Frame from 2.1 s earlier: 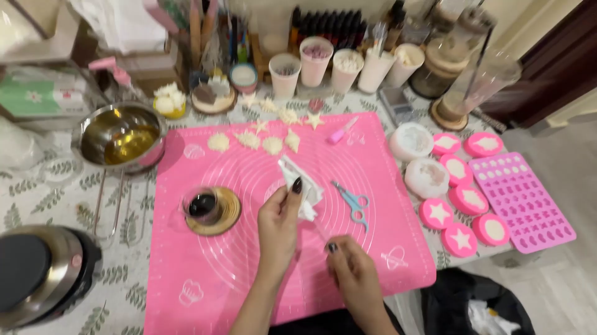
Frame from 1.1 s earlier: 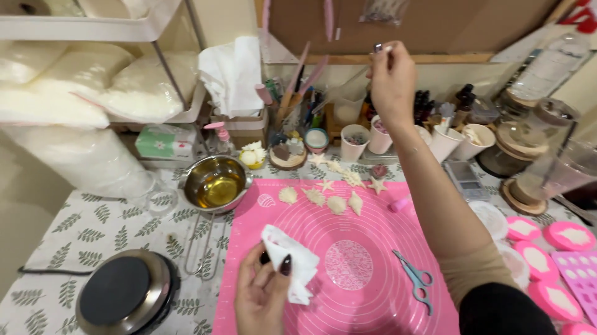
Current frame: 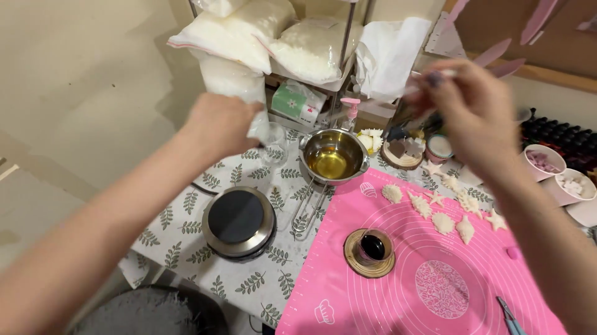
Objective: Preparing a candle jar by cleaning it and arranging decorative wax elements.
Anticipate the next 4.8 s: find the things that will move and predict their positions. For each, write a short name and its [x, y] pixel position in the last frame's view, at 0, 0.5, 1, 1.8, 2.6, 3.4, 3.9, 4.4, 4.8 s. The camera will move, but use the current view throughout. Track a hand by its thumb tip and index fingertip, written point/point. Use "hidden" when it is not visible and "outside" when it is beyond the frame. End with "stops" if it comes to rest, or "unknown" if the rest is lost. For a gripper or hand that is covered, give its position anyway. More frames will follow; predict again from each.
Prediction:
white paper tissue: hidden hidden [284, 293] outside outside outside [468, 299] outside outside
thin stirring rod: [382, 102] [519, 150] [491, 166] [578, 297] [591, 203] [548, 190] outside outside [547, 282]
clear glass beaker: [271, 144] [254, 129] [317, 258] [559, 308] [573, 226] [584, 231] stops
left hand: [259, 148]/[256, 112] [246, 153]/[251, 111] [278, 246]/[317, 252] [495, 256]/outside [411, 317]/[442, 314] [466, 323]/[473, 310] [487, 271]/[486, 276] [538, 287]/[566, 292] outside
right hand: [438, 76]/[423, 75] outside/[592, 141] outside outside [563, 230]/[584, 203] [543, 208]/[583, 195] outside outside [553, 273]/[555, 281]

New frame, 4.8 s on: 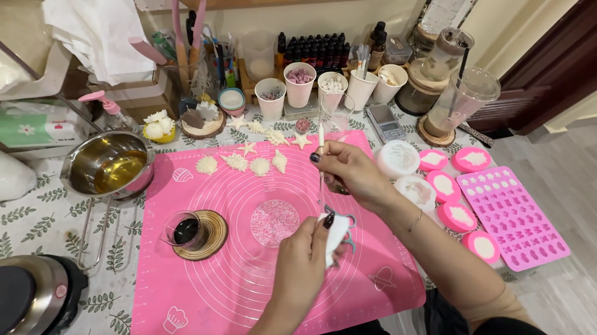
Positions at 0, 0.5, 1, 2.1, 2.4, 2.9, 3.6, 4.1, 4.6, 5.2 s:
white paper tissue: [334, 234] [286, 250] [338, 183] [417, 158] [369, 171] [343, 248] hidden hidden [307, 286] [310, 270]
thin stirring rod: [321, 167] hidden hidden [368, 175] stops
clear glass beaker: [335, 112] [335, 112] [335, 112] [344, 119] [359, 200] [329, 292] [330, 325] [323, 304] [303, 267] [326, 256]
left hand: [327, 220]/[343, 230] [280, 231]/[299, 242] [315, 178]/[321, 168] [359, 132]/[330, 107] [354, 202]/[361, 163] [338, 315]/[372, 272] outside/[338, 293] [345, 303]/[322, 252] [308, 299]/[299, 218] [291, 239]/[305, 233]
right hand: [318, 159]/[322, 165] [396, 147]/[390, 145] [359, 194]/[350, 172] [429, 164]/[426, 152] [419, 165]/[405, 151] [390, 279]/[356, 268] [360, 286]/[348, 279] [347, 322]/[342, 314] [343, 287]/[316, 285] [342, 281]/[291, 265]

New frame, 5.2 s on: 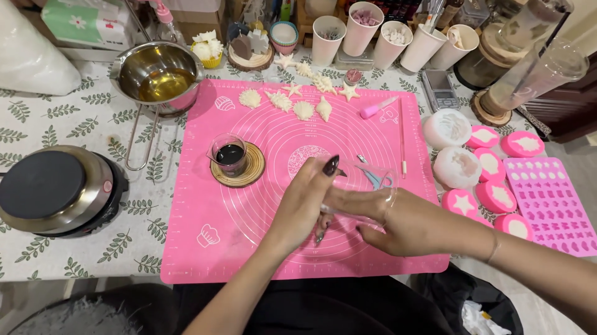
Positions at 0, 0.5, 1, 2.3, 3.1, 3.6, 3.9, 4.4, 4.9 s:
white paper tissue: [337, 208] [343, 197] [347, 238] [406, 177] [373, 228] [409, 183] [387, 202] [361, 237] [369, 243]
clear glass beaker: [362, 194] [356, 181] [350, 223] [381, 177] [379, 210] [368, 193] [371, 212] [393, 236] [406, 258]
left hand: [328, 172]/[337, 174] [352, 230]/[331, 147] [354, 250]/[346, 207] [367, 189]/[380, 167] [386, 242]/[376, 187] [370, 226]/[354, 165] [383, 251]/[358, 180] [385, 269]/[369, 191] [392, 264]/[385, 229]
right hand: [367, 224]/[324, 196] [389, 212]/[359, 198] [405, 286]/[360, 246] [411, 206]/[393, 199] [402, 233]/[384, 232] [427, 198]/[414, 194] [417, 224]/[397, 200] [393, 252]/[373, 238] [422, 271]/[392, 271]

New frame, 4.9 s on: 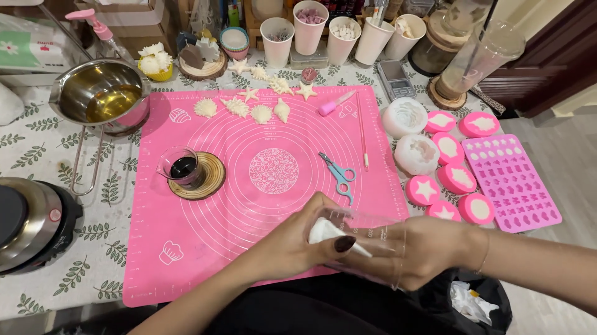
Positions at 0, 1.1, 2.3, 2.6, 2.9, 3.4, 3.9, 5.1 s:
white paper tissue: [328, 234] [370, 159] [352, 181] [343, 193] [379, 142] [467, 14] [428, 28] [401, 185]
thin stirring rod: [362, 132] [362, 132] [362, 132] [355, 111] [361, 84] [372, 29] hidden hidden
clear glass beaker: [364, 244] [280, 170] [341, 51] [348, 48] [345, 53] [350, 43] stops
pink bulb dropper: [333, 105] [333, 105] [338, 49] [342, 43] [342, 47] [351, 26] stops
left hand: [347, 251]/[343, 218] [249, 181]/[282, 185] [347, 87]/[322, 56] [349, 80]/[329, 47] [348, 83]/[325, 53] [308, 82]/[285, 57] [276, 135]/[263, 109] [443, 193]/[462, 168]
right hand: [381, 254]/[351, 258] [396, 121]/[385, 114] [343, 148]/[362, 156] [347, 160]/[353, 157] [360, 158]/[371, 150] [428, 35]/[437, 39] [386, 42]/[389, 45] [441, 194]/[429, 187]

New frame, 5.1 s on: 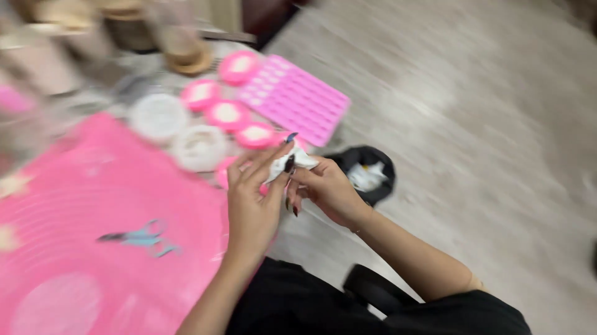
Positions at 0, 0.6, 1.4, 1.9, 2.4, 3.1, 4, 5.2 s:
white paper tissue: [293, 162] [384, 184] hidden hidden hidden hidden hidden hidden
light blue scissors: [142, 239] [142, 239] [227, 171] outside hidden hidden hidden hidden
small glass cup of dark liquid: outside outside outside outside outside outside outside [19, 283]
left hand: [288, 176]/[288, 144] [277, 179]/[274, 153] [128, 190]/[88, 170] outside outside outside outside [97, 293]/outside
right hand: [295, 172]/[284, 171] [369, 196]/[368, 199] [229, 176]/[225, 156] [57, 34]/[42, 29] unknown

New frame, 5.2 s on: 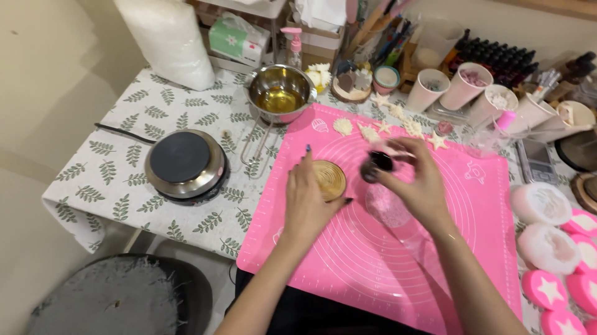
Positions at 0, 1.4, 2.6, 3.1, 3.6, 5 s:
small glass cup of dark liquid: [378, 164] [416, 185] stops
steel melting pot with long handle: [280, 92] [191, 87] [132, 107] [113, 113] [100, 101] [146, 91]
round electric hot plate: [185, 164] [185, 164] [167, 154] [169, 151] [155, 128] [157, 131]
round wood slice coaster: hidden [283, 100] [283, 100] [283, 100] [283, 100] [250, 108]
left hand: [348, 199]/[303, 149] [169, 162]/[155, 179] [107, 191]/[96, 206] [89, 199]/[78, 217] [76, 185]/[68, 203] [113, 153]/[91, 145]
right hand: [379, 174]/[393, 139] [318, 203]/[315, 192] [204, 196]/[233, 158] [203, 192]/[234, 157] [182, 163]/[209, 132] [249, 126]/[266, 90]

